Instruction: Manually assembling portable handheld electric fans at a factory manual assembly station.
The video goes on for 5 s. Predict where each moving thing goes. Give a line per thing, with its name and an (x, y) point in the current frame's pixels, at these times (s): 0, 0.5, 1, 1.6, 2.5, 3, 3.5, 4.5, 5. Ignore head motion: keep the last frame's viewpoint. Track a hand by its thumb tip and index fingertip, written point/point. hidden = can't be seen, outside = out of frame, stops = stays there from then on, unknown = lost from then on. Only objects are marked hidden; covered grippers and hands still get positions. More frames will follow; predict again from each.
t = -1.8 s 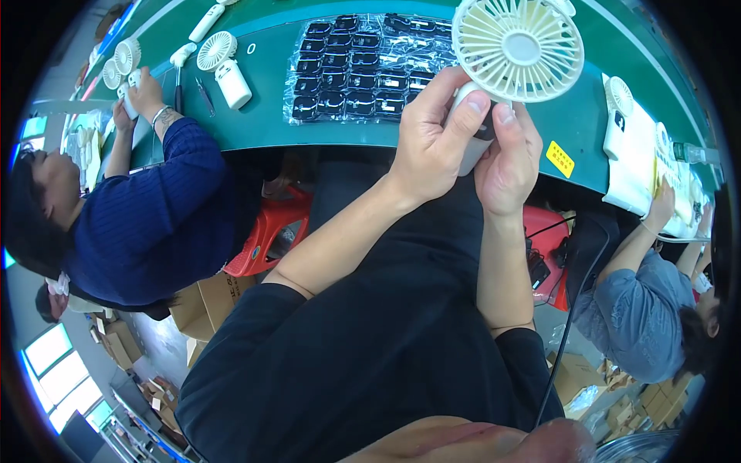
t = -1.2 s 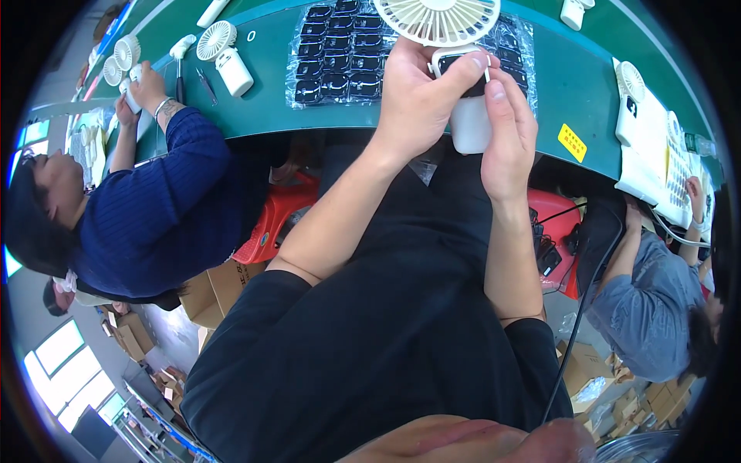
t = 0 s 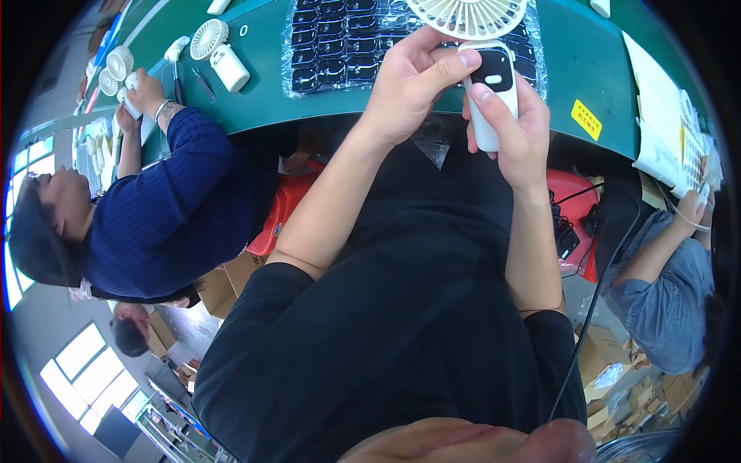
white handheld fan: (484, 60) (481, 73) (474, 73) (465, 58) (647, 99) hidden hidden hidden hidden
white handheld fan: (601, 6) (601, 6) (601, 6) (634, 20) hidden outside outside outside outside
black display cover: hidden hidden hidden hidden hidden hidden hidden (405, 0) (447, 50)
left hand: (471, 51)/(474, 26) (499, 75)/(511, 68) (493, 98)/(507, 64) (524, 82)/(534, 81) (441, 158)/(450, 149) outside outside (404, 3)/outside (434, 34)/outside
right hand: (476, 87)/(469, 80) (479, 99)/(469, 91) (507, 90)/(469, 95) (527, 97)/(499, 88) (640, 31)/(655, 49) outside outside (440, 7)/outside (477, 26)/outside

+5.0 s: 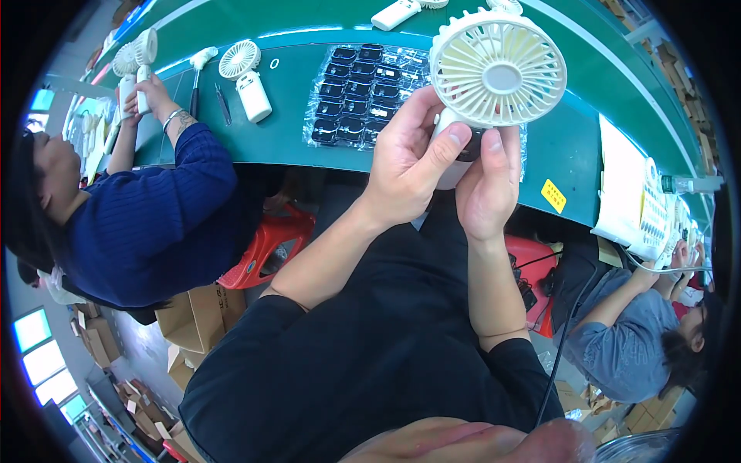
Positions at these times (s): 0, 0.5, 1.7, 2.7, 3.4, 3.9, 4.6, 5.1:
white handheld fan: (480, 102) (435, 98) (519, 170) (505, 180) (500, 147) (538, 159) (535, 184) (550, 176)
black display cover: (467, 142) (439, 115) (482, 143) (486, 166) (515, 139) (543, 143) (502, 157) (511, 162)
left hand: (464, 131)/(458, 87) (427, 97)/(433, 73) (470, 160)/(476, 115) (478, 160)/(483, 133) (457, 134)/(461, 107) (489, 146)/(496, 131) (517, 148)/(522, 143) (508, 142)/(522, 148)
right hand: (493, 128)/(494, 86) (461, 127)/(445, 117) (495, 155)/(460, 143) (465, 174)/(460, 158) (513, 143)/(498, 139) (556, 163)/(519, 147) (522, 161)/(498, 145) (513, 168)/(496, 152)

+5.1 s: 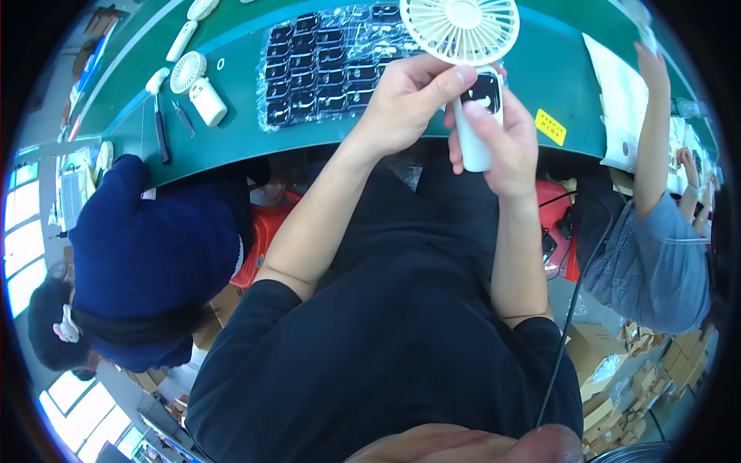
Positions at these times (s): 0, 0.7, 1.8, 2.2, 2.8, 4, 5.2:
white handheld fan: (471, 74) (588, 39) (578, 47) (578, 47) (578, 47) hidden hidden
white handheld fan: hidden outside outside (340, 17) (338, 20) (353, 14) (350, 15)
black display cover: (480, 93) (600, 73) (595, 65) (591, 60) (591, 60) hidden hidden
black display cover: hidden hidden hidden hidden hidden (415, 7) (387, 1)
left hand: (468, 69)/(490, 73) (483, 203)/(491, 202) (456, 187)/(467, 166) (335, 3)/(345, 3) (329, 5)/(338, 0) (339, 0)/(354, 1) (356, 5)/(357, 0)
right hand: (481, 98)/(459, 84) (589, 67)/(603, 71) outside outside (395, 14)/outside (409, 13)/outside outside

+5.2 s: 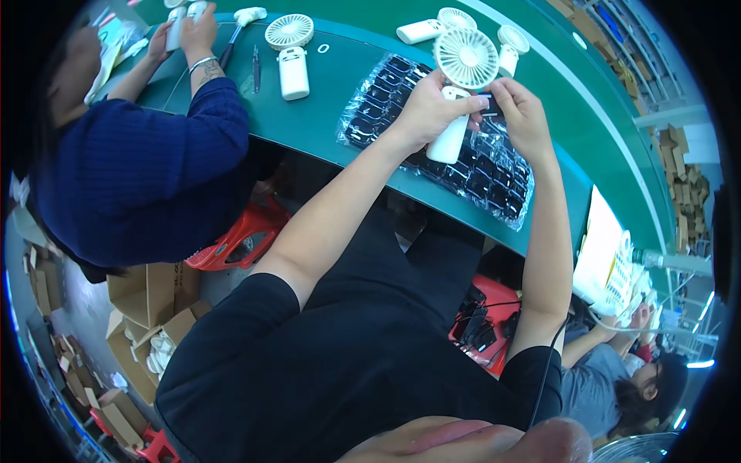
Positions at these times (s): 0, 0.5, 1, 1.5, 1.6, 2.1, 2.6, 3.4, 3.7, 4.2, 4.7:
white handheld fan: (459, 93) (460, 125) (471, 142) (471, 154) (471, 158) (460, 165) (472, 170) (474, 175) (459, 172) (473, 197) (486, 219)
black display cover: (491, 102) (465, 143) (473, 157) (468, 178) (467, 181) (455, 193) (463, 197) (470, 194) (459, 193) (477, 200) (500, 212)
left hand: (479, 95)/(476, 89) (468, 97)/(484, 110) (487, 150)/(473, 111) (485, 179)/(485, 120) (486, 179)/(490, 115) (474, 188)/(493, 144) (491, 191)/(508, 170) (500, 189)/(512, 181) (500, 191)/(509, 184) (503, 197)/(507, 193) (518, 217)/(520, 203)
right hand: (494, 83)/(486, 88) (497, 137)/(497, 133) (494, 168)/(506, 158) (468, 199)/(500, 173) (471, 201)/(502, 178) (483, 205)/(483, 187) (502, 210)/(500, 186) (505, 210)/(490, 188) (491, 213)/(484, 191) (507, 219)/(479, 208) (516, 235)/(488, 221)

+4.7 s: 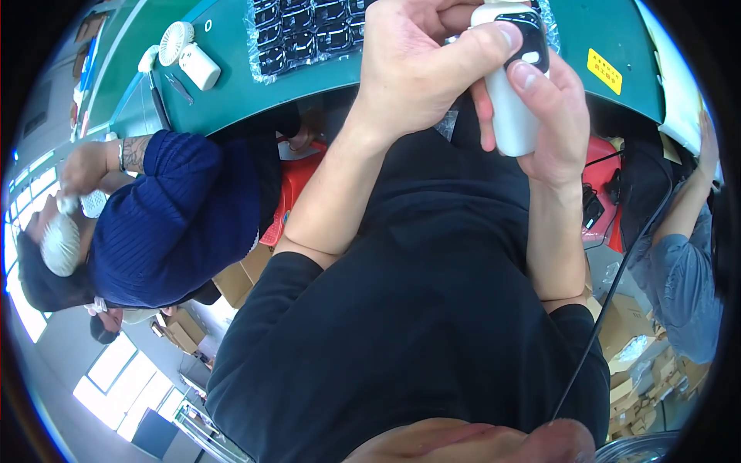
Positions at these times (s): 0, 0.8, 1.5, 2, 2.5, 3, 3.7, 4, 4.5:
white handheld fan: (509, 58) (508, 67) (491, 60) (494, 62) (504, 56) (504, 23) hidden hidden hidden
black display cover: (523, 42) (512, 35) (495, 46) (496, 36) (514, 52) (514, 52) hidden hidden hidden
left hand: (507, 29)/(510, 9) (515, 59)/(506, 3) (485, 31)/outside (485, 54)/(489, 8) (476, 45)/(491, 23) (499, 27)/(515, 13) (365, 88)/(350, 76) (358, 88)/(348, 80) (353, 92)/(347, 84)
right hand: (524, 62)/(478, 60) (544, 64)/(484, 68) (522, 53)/(489, 41) (510, 58)/(466, 54) (491, 59)/(468, 53) (503, 53)/(499, 47) unknown

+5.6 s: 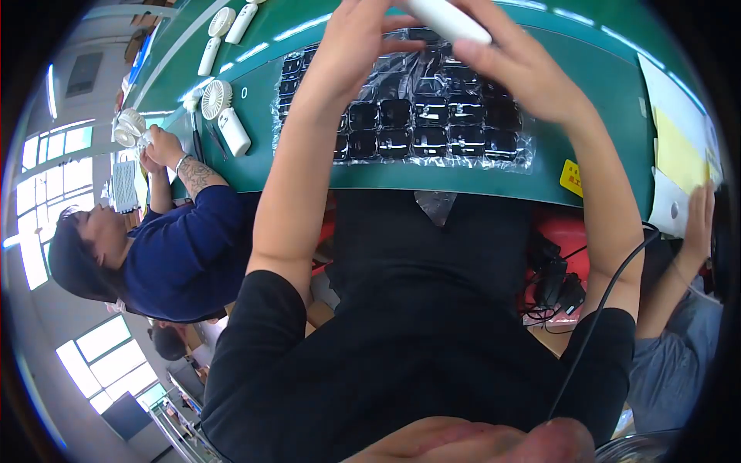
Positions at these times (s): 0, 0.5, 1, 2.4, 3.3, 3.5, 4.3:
white handheld fan: (442, 16) (415, 17) (393, 19) outside outside outside outside
right hand: (471, 17)/outside (438, 96)/(419, 85) outside outside outside outside outside

